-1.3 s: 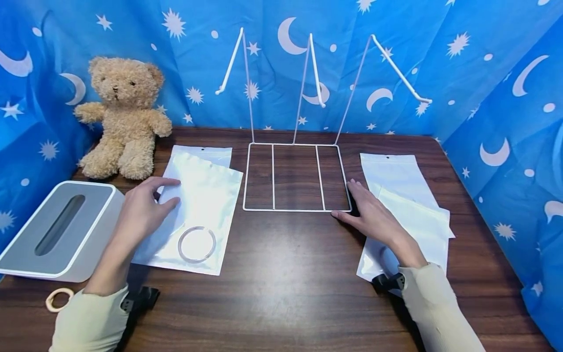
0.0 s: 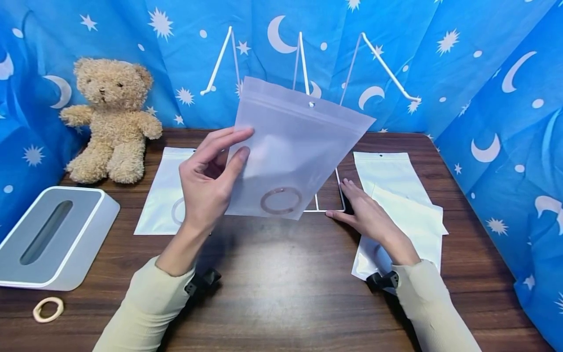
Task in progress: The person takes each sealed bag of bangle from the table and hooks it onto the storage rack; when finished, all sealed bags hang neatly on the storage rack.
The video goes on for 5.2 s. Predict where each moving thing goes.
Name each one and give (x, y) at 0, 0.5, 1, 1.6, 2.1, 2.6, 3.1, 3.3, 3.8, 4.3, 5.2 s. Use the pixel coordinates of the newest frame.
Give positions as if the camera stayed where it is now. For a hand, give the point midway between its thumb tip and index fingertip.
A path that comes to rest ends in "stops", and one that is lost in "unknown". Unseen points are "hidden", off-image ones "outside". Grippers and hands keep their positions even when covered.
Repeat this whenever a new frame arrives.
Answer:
translucent sealed bag with brownish bangle: (290, 152) (290, 152) (293, 143) (298, 119) (296, 102) (295, 96) (297, 97) (292, 91) stops
translucent sealed bag with brownish bangle: (167, 191) (167, 191) (167, 191) (167, 191) (167, 191) (167, 191) (167, 191) (167, 191) (167, 191) (167, 191) (190, 193)
left hand: (251, 142) (252, 142) (257, 129) (268, 99) (268, 90) (268, 84) (271, 91) (266, 100) (202, 140) (180, 172) (181, 181)

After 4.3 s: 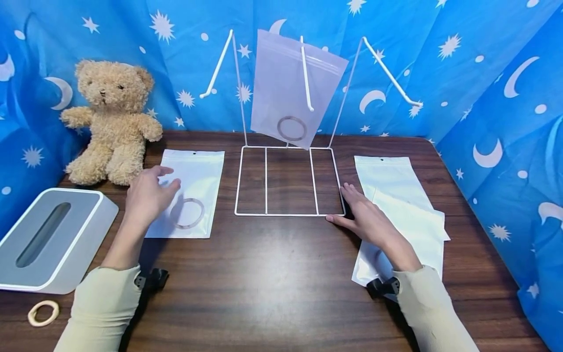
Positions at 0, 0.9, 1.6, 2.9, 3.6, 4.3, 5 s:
translucent sealed bag with brownish bangle: (186, 193) (189, 196) (193, 195) (195, 162) (196, 158) (213, 130) (225, 101)
left hand: (180, 174) (181, 184) (187, 180) (164, 151) (166, 145) (187, 118) (202, 95)

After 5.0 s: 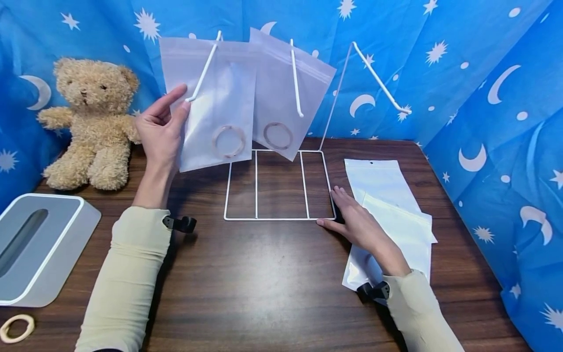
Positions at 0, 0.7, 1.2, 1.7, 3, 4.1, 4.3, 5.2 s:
translucent sealed bag with brownish bangle: (391, 247) (391, 247) (391, 247) (391, 247) (390, 252) (403, 201) (398, 200) (386, 191)
left hand: (190, 97) (177, 119) (231, 192) (237, 198) stops

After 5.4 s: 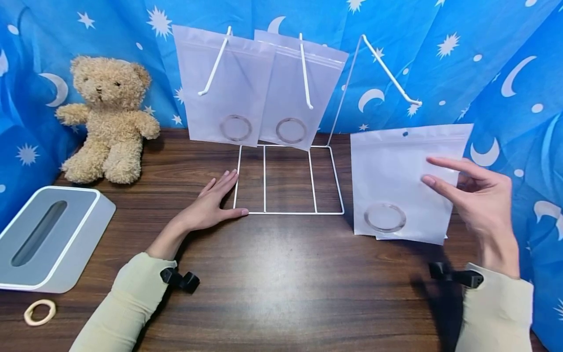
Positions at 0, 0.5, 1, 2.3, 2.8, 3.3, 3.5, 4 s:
translucent sealed bag with brownish bangle: (406, 184) (430, 165) (402, 167) (400, 153) (374, 105) (360, 99) (361, 89) (361, 89)
right hand: (436, 170) (457, 157) (431, 154) (421, 140) (395, 96) (399, 107) (414, 130) (415, 188)

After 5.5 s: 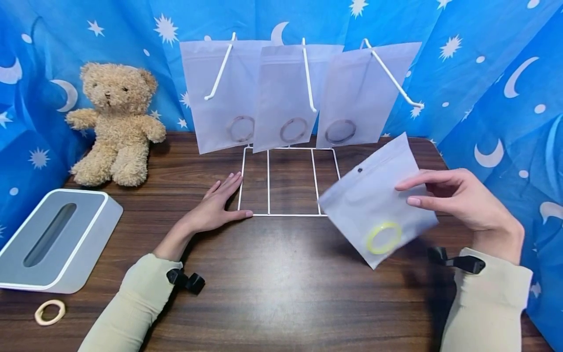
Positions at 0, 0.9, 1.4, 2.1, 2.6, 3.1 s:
translucent sealed bag with yellow bangle: (380, 201) (322, 161) (319, 158) (314, 130) (308, 113) (307, 108)
right hand: (411, 191) (358, 158) (354, 158) (341, 130) (332, 110) (333, 117)

